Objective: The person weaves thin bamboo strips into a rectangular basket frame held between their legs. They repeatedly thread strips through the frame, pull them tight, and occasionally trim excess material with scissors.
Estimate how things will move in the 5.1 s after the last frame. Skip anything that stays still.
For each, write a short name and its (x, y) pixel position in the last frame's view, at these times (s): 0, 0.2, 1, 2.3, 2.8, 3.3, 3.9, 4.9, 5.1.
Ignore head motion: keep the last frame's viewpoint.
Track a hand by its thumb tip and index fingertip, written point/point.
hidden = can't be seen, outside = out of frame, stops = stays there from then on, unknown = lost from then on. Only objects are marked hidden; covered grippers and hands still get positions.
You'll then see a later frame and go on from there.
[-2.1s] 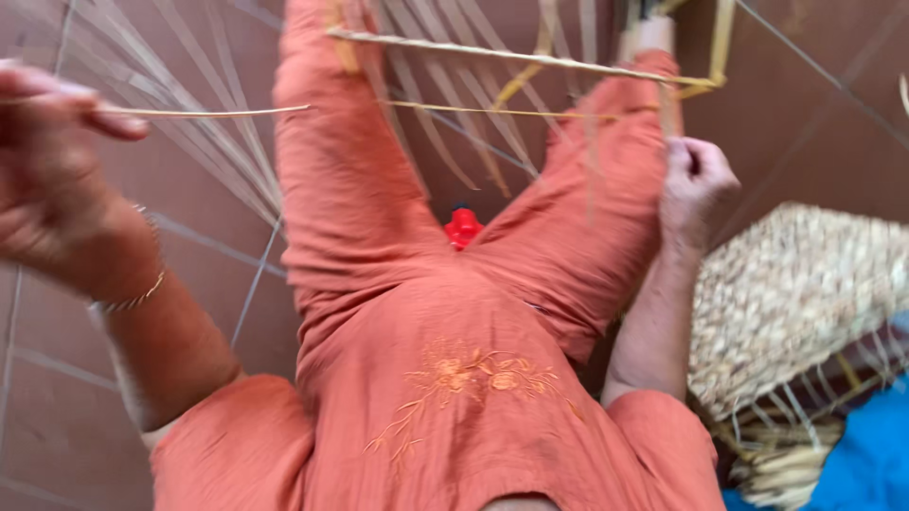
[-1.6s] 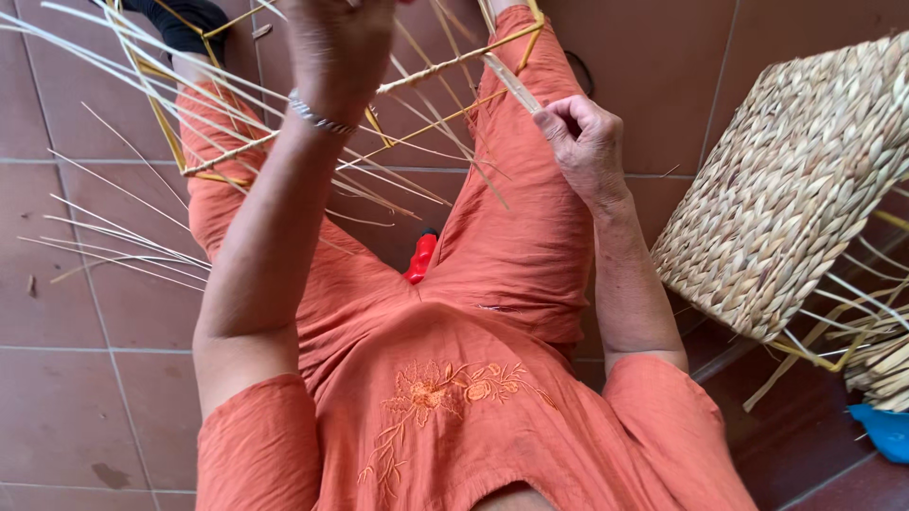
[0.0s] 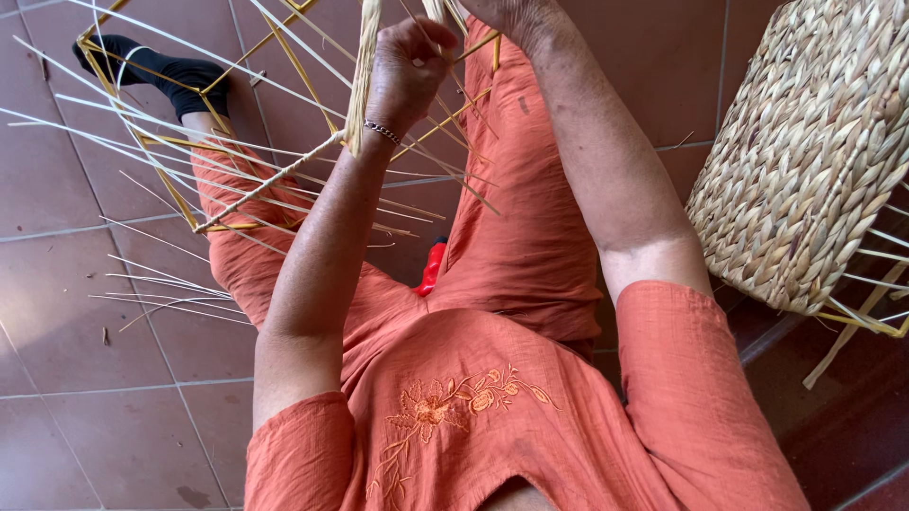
flat dried straw strip: hidden (393, 41) (457, 63) (455, 111) (565, 37) (454, 5) (519, 83) (485, 82) (478, 82)
thin bamboo stick: (447, 71) (451, 72) (444, 84) (437, 54) (441, 61) (453, 94) stops
left hand: (450, 49)/(450, 39) (442, 53)/(449, 42) (440, 61)/(443, 57) (442, 51)/(455, 45) (459, 59)/(438, 41) (458, 62)/(461, 51) (457, 61)/(452, 28) (461, 58)/(468, 61) (460, 59)/(469, 64)

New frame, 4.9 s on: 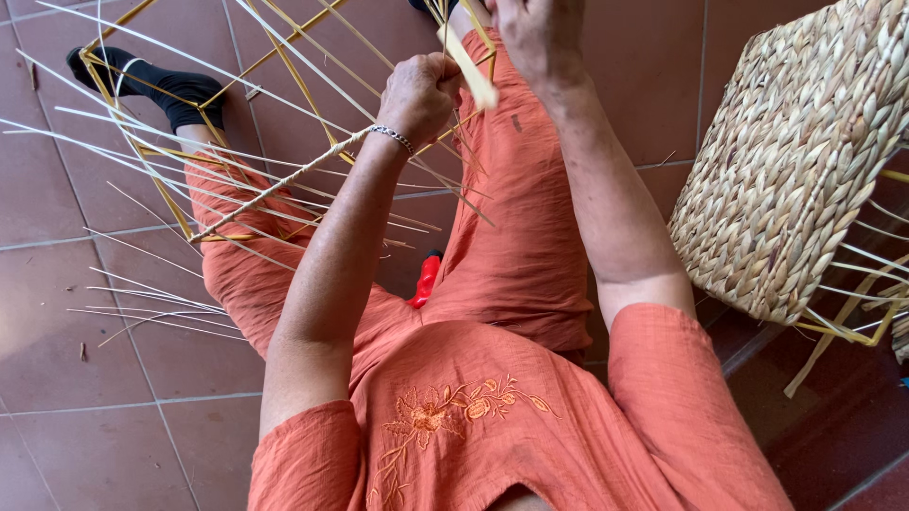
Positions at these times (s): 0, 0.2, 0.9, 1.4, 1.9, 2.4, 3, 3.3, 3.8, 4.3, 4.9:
yellow wire basket frame with thin ribs: (274, 112) (272, 112) (299, 118) stops
flat dried straw strip: (478, 101) (472, 100) (540, 122) (632, 109) (618, 80) (616, 62) (571, 42) (563, 51) (538, 109) (554, 155) (537, 139)
thin bamboo stick: hidden hidden hidden hidden hidden hidden (268, 307) (237, 330) (127, 322) (424, 44) (457, 54)
left hand: (455, 77)/(462, 80) (454, 78)/(463, 83) (220, 213)/(213, 198) (214, 319)/(206, 313) (276, 343)/(280, 339) (305, 296)/(301, 303) (309, 308)/(305, 309) (262, 327)/(248, 322) (49, 351)/(88, 328) outside/(403, 14) (448, 46)/(450, 52)

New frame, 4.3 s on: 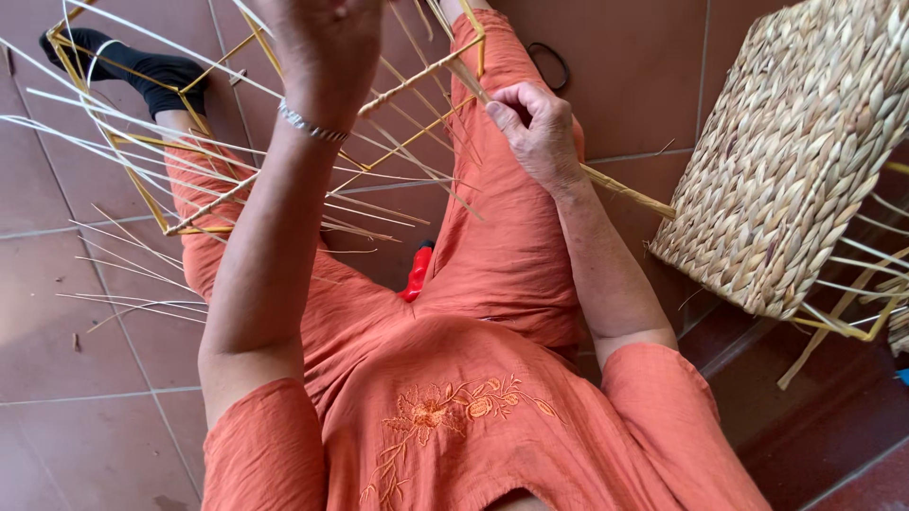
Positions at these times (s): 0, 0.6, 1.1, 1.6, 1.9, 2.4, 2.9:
flat dried straw strip: (547, 145) (529, 128) (526, 125) (518, 82) (504, 46) (477, 6) outside
thin bamboo stick: (405, 28) (445, 38) (444, 36) (441, 43) (433, 33) (439, 42) (442, 48)
left hand: outside (436, 29)/(437, 36) (433, 30)/(437, 32) (437, 59)/(445, 44) (455, 44)/(441, 38) (452, 54)/(455, 47) (449, 52)/(454, 48)
right hand: (491, 102)/(494, 103) (490, 96)/(488, 100) (494, 90)/(492, 97) (528, 55)/(514, 66) outside outside outside

